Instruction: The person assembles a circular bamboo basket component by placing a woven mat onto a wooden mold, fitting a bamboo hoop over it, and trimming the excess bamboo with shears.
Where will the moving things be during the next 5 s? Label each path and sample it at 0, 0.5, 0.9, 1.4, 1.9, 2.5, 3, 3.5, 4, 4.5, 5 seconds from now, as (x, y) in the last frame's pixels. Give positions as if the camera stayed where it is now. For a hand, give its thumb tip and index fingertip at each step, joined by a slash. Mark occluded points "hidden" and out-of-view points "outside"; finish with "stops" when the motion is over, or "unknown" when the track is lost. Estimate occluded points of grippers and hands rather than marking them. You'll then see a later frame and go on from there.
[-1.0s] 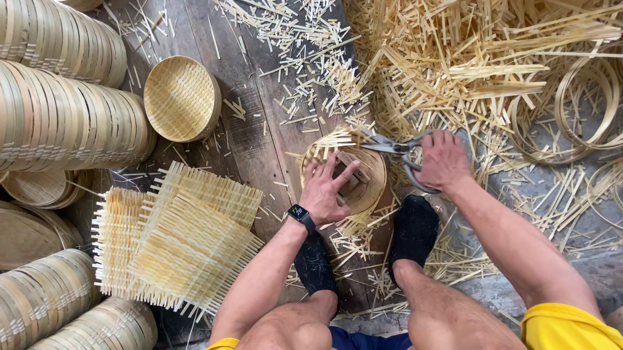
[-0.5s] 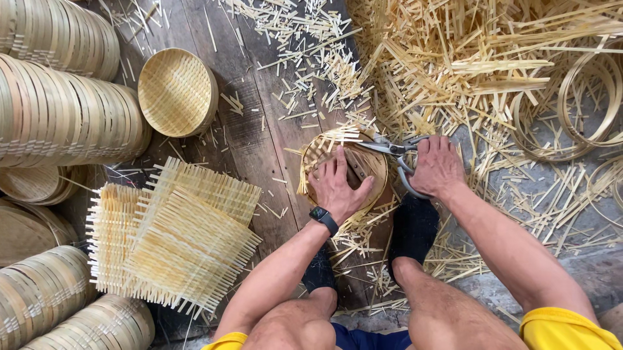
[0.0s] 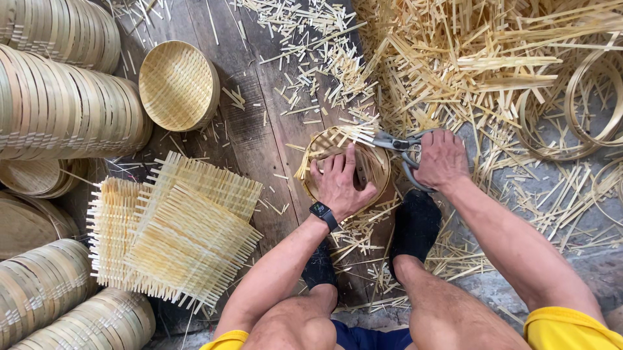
large metal shears: (405, 148) (404, 146) (405, 149) (398, 147) (403, 148) (402, 147) (401, 148) (405, 148) (448, 121) stops
round wooden mold with handle: (348, 170) (344, 169) (344, 173) (346, 173) (344, 172) (345, 172) (347, 172) (348, 176) (350, 179) stops
round woven bamboo basket with hoop rim: (346, 170) (343, 169) (343, 173) (345, 173) (343, 172) (344, 172) (347, 173) (348, 177) (350, 179) stops
left hand: (371, 186)/(347, 140) (363, 195)/(360, 150) (353, 201)/(367, 166) (365, 188)/(338, 145) (356, 201)/(361, 155) (373, 186)/(348, 144) (363, 197)/(367, 156) (355, 205)/(376, 175) (333, 140)/(327, 138) (338, 139)/(333, 138) (316, 181)/(314, 178)
right hand: (416, 157)/(434, 143) (418, 146)/(431, 142) (420, 146)/(435, 148) (406, 154)/(425, 140) (423, 150)/(436, 148) (412, 155)/(433, 141) (413, 154)/(431, 145) (412, 157)/(430, 148) (406, 162)/(413, 154) (386, 163)/(393, 162) (393, 178)/(395, 177)

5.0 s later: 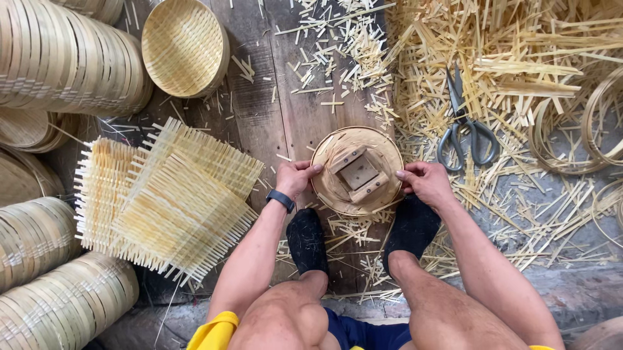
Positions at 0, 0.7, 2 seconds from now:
round wooden mold with handle: (357, 171) (352, 147) (410, 189)
round woven bamboo basket with hoop rim: (357, 171) (352, 148) (313, 147)
left hand: (319, 167)/(317, 163) (338, 184)/(341, 181) (300, 136)/(286, 125)
right hand: (398, 174)/(400, 173) (377, 176)/(377, 178) (436, 191)/(415, 180)

